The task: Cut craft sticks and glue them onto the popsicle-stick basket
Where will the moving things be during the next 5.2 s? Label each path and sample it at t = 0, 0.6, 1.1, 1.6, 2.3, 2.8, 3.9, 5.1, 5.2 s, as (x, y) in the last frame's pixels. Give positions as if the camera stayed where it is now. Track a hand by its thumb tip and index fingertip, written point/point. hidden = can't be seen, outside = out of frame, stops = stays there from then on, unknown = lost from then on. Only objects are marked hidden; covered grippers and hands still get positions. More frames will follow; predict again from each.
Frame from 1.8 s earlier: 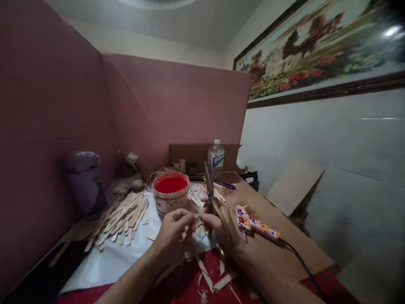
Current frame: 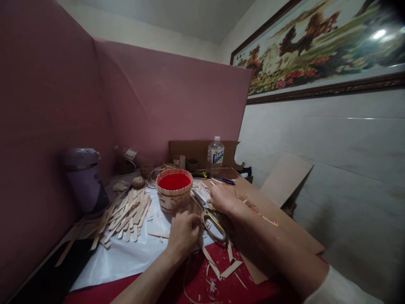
gold-handled scissors: (208, 217) (208, 217) (208, 217) (208, 217) (208, 217) (208, 217) (218, 203) (217, 233) (217, 233)
left hand: (198, 224)/(202, 222) (201, 217)/(201, 227) (198, 208)/(200, 209) (198, 208)/(199, 217) (199, 209)/(198, 213) (192, 206)/(189, 201) (197, 207)/(194, 206) (196, 205)/(191, 215) (196, 205)/(190, 216)
right hand: (208, 201)/(211, 198) (200, 184)/(199, 184) (196, 200)/(198, 203) (196, 202)/(199, 208) (198, 199)/(195, 204) (195, 206)/(196, 211) (217, 207)/(218, 207) (212, 242)/(204, 235) (212, 243)/(206, 241)

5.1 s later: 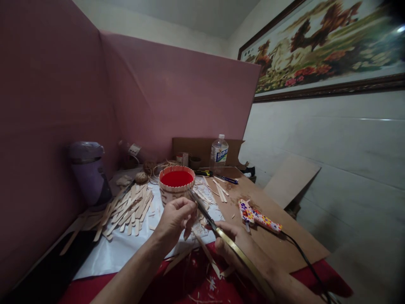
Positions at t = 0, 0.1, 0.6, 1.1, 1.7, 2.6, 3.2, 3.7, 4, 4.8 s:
gold-handled scissors: (219, 232) (219, 233) (223, 229) (237, 219) (237, 219) (236, 224) (235, 212) (228, 214) (229, 213) (235, 218)
small cut craft stick piece: (196, 203) (196, 204) (201, 201) (215, 193) (220, 192) (217, 197) (214, 217) (213, 222) (212, 220) (210, 210)
left hand: (198, 203)/(192, 212) (198, 203)/(191, 213) (203, 198)/(196, 207) (219, 189)/(210, 197) (224, 190)/(212, 196) (221, 194)/(210, 202) (217, 213)/(214, 216) (214, 223)/(211, 223) (212, 217)/(211, 213) (211, 208)/(208, 214)
right hand: (213, 241)/(205, 233) (213, 242)/(207, 239) (218, 237)/(214, 238) (234, 222)/(222, 232) (227, 223)/(220, 229) (230, 222)/(216, 226) (221, 219)/(221, 211) (212, 221)/(215, 209) (211, 220)/(217, 208) (224, 214)/(216, 218)

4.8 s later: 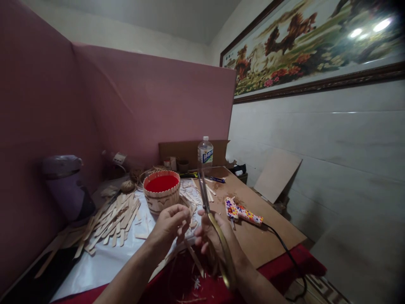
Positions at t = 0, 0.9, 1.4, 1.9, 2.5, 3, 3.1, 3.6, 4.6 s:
gold-handled scissors: (210, 216) (203, 231) (201, 231) (201, 229) (203, 231) (202, 229) (200, 232) (207, 211) (207, 211)
small cut craft stick piece: (190, 212) (184, 206) (184, 205) (185, 204) (188, 202) (189, 203) (189, 204) (188, 207) (182, 204)
left hand: (191, 210)/(189, 216) (185, 206)/(180, 213) (186, 204)/(181, 211) (186, 201)/(185, 212) (189, 201)/(187, 212) (191, 205)/(188, 215) (192, 206)/(189, 217) (188, 206)/(187, 213) (180, 205)/(180, 211)
right hand: (201, 214)/(198, 219) (194, 233)/(194, 247) (194, 237)/(193, 246) (198, 232)/(191, 238) (195, 239)/(193, 241) (195, 237)/(193, 243) (196, 232)/(194, 243) (201, 214)/(205, 208) (183, 203)/(186, 205)

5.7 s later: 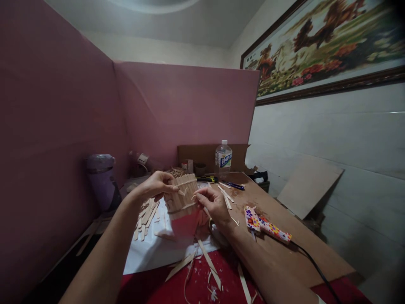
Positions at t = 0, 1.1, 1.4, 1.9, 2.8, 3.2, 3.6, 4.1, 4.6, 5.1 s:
small cut craft stick piece: (194, 196) (187, 187) (190, 186) (189, 193) (191, 188) stops
left hand: (181, 189)/(174, 189) (181, 182)/(184, 173) (183, 181)/(186, 173) (182, 180)/(184, 172) (185, 181)/(187, 172) (185, 181)/(187, 173) (188, 188)/(187, 175) (186, 190)/(185, 178) stops
right hand: (196, 194)/(196, 196) (190, 185)/(190, 188) (192, 187)/(191, 190) (191, 193)/(189, 195) (193, 186)/(194, 188) (192, 188)/(193, 189) (192, 187)/(192, 190) (194, 189)/(193, 191) (196, 186)/(194, 188) (193, 190)/(191, 190)

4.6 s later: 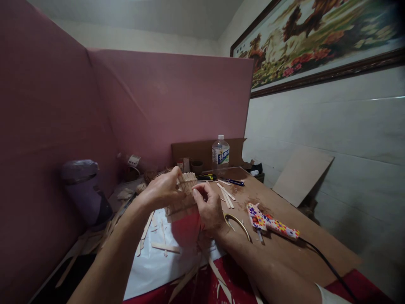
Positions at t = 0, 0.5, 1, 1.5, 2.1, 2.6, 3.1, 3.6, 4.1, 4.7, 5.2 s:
left hand: (184, 193)/(182, 180) (187, 193)/(181, 181) (187, 192)/(182, 182) (187, 191)/(181, 181) (184, 191)/(181, 180) (181, 186)/(181, 180) (181, 187)/(182, 180) (180, 189)/(183, 180) (187, 187)/(185, 182) (184, 188)/(187, 174) (187, 194)/(188, 178)

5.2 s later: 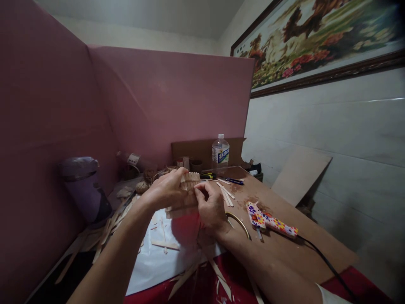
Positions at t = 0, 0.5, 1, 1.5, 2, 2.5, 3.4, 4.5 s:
right hand: (198, 190)/(193, 191) (196, 193)/(192, 193) (197, 194)/(192, 194) (195, 193)/(193, 193) (195, 192)/(194, 194) (195, 193)/(194, 194) (196, 192)/(194, 195) (226, 201)/(223, 202)

